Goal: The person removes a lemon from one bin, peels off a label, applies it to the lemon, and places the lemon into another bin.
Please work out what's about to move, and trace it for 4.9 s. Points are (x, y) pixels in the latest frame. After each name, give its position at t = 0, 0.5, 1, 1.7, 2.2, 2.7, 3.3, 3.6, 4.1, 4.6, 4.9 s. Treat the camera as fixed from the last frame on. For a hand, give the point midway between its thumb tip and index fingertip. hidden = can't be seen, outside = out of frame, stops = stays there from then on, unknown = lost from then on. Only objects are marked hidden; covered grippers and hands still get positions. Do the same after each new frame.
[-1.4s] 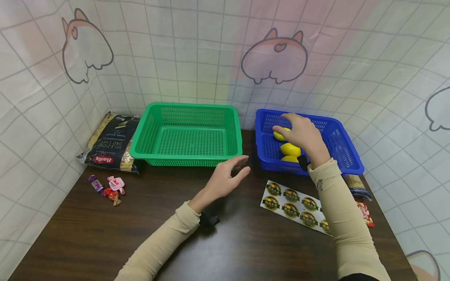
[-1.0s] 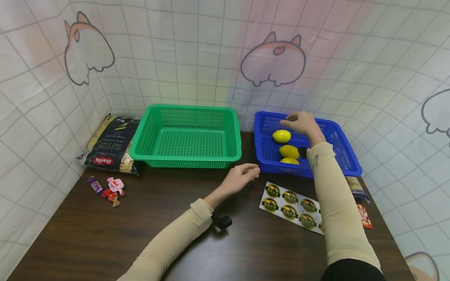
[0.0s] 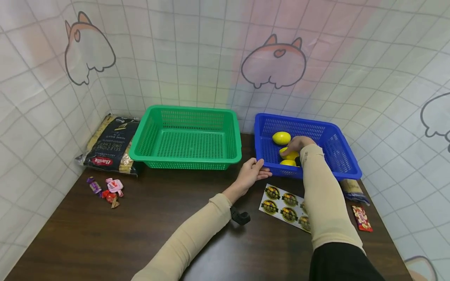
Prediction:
yellow lemon: (288, 154) (286, 149) (282, 136) (261, 166) (252, 184) (248, 188) (246, 189) (246, 189) (245, 187) (248, 190) (248, 189)
round black and gold sticker: (272, 192) (272, 192) (272, 192) (272, 192) (272, 192) (272, 192) (272, 193) (271, 193) (265, 187) (252, 188) (252, 188)
left hand: (261, 162) (261, 163) (261, 163) (250, 162) (248, 176) (246, 181) stops
right hand: (282, 150) (280, 145) (275, 132) (254, 160) (248, 177) (263, 179) (269, 189) (270, 189) (263, 181) (250, 180) (250, 180)

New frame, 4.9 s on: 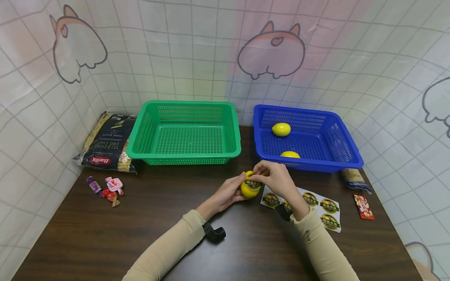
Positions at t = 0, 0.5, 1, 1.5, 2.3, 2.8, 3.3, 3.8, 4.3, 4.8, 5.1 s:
yellow lemon: (250, 185) (249, 182) (248, 180) (246, 186) (240, 181) (224, 157) (200, 122) (181, 110) (171, 125) (167, 139) (163, 136)
round black and gold sticker: (253, 183) (252, 182) (250, 182) (248, 184) (242, 181) (224, 154) (202, 118) (185, 106) (176, 119) (172, 134) (166, 132)
left hand: (247, 174) (249, 174) (247, 172) (244, 176) (237, 172) (220, 149) (197, 116) (179, 105) (172, 118) (169, 132) (166, 125)
right hand: (250, 174) (251, 174) (247, 173) (248, 179) (248, 173) (242, 159) (232, 157) (232, 155) stops

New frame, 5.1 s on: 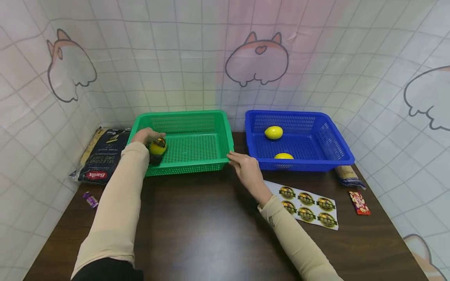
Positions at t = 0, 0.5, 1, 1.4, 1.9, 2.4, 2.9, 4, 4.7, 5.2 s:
yellow lemon: (284, 157) (284, 157) (284, 157) (284, 157) (284, 157) (284, 157) (282, 157) (264, 153) (245, 188) (244, 189)
left hand: (160, 135) (172, 117) (222, 152) (241, 175) (254, 170) (256, 157) (255, 160) (252, 162) (244, 177) (243, 177)
right hand: (227, 157) (238, 153) (247, 162) (259, 151) (269, 140) (272, 154) (274, 156) (258, 153) (261, 176) (281, 188)

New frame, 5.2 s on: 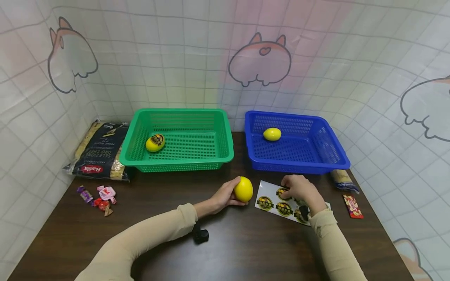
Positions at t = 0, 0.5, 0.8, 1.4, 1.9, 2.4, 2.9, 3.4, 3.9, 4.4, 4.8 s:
yellow lemon: (243, 190) (241, 188) (242, 186) (240, 185) (237, 188) (238, 183) (238, 186) (236, 188) (222, 170) (199, 124) (183, 104)
round black and gold sticker: (283, 194) (283, 191) (262, 186) (243, 184) (240, 189) (239, 184) (239, 185) (238, 188) (224, 170) (203, 124) (187, 101)
left hand: (242, 177) (241, 178) (242, 176) (239, 174) (238, 180) (238, 177) (237, 179) (234, 180) (221, 162) (200, 119) (184, 100)
right hand: (278, 190) (278, 187) (259, 180) (240, 178) (237, 179) (237, 175) (238, 176) (238, 176) (234, 165) (230, 151) (229, 150)

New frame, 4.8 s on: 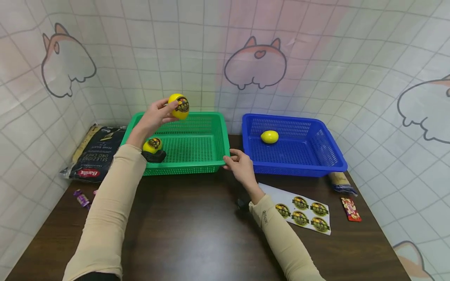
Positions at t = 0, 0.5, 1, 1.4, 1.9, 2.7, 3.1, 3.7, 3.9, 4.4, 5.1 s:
yellow lemon: (179, 107) (165, 124) (172, 138) (173, 141) stops
round black and gold sticker: (182, 104) (171, 122) (170, 131) (169, 138) (168, 147) stops
left hand: (180, 104) (168, 121) (176, 138) (177, 139) (183, 124) (205, 164) (221, 190) (239, 181) (243, 172) (250, 164) (249, 160)
right hand: (225, 153) (226, 153) (226, 153) (226, 153) (226, 153) (223, 186) (231, 195) (248, 153) (257, 132) (264, 125) (264, 143)

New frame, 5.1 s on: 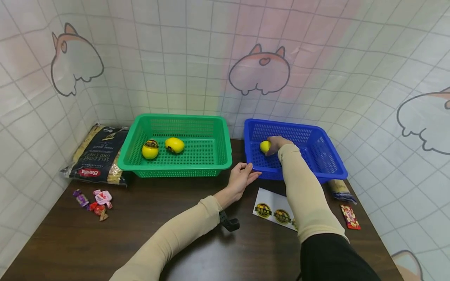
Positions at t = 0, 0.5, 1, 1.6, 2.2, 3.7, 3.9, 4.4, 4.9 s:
yellow lemon: (267, 146) (263, 137) (255, 149) (249, 179) (240, 190) (244, 192) (244, 193) (243, 194) (240, 191)
round black and gold sticker: (263, 210) (263, 210) (263, 210) (263, 210) (263, 210) (251, 191) (247, 193) (245, 195) (241, 193)
left hand: (250, 164) (250, 165) (250, 165) (248, 178) (241, 186) (240, 185) (239, 186) (236, 182) (237, 182)
right hand: (264, 148) (260, 139) (252, 149) (245, 178) (252, 190) (249, 184) (244, 185) stops

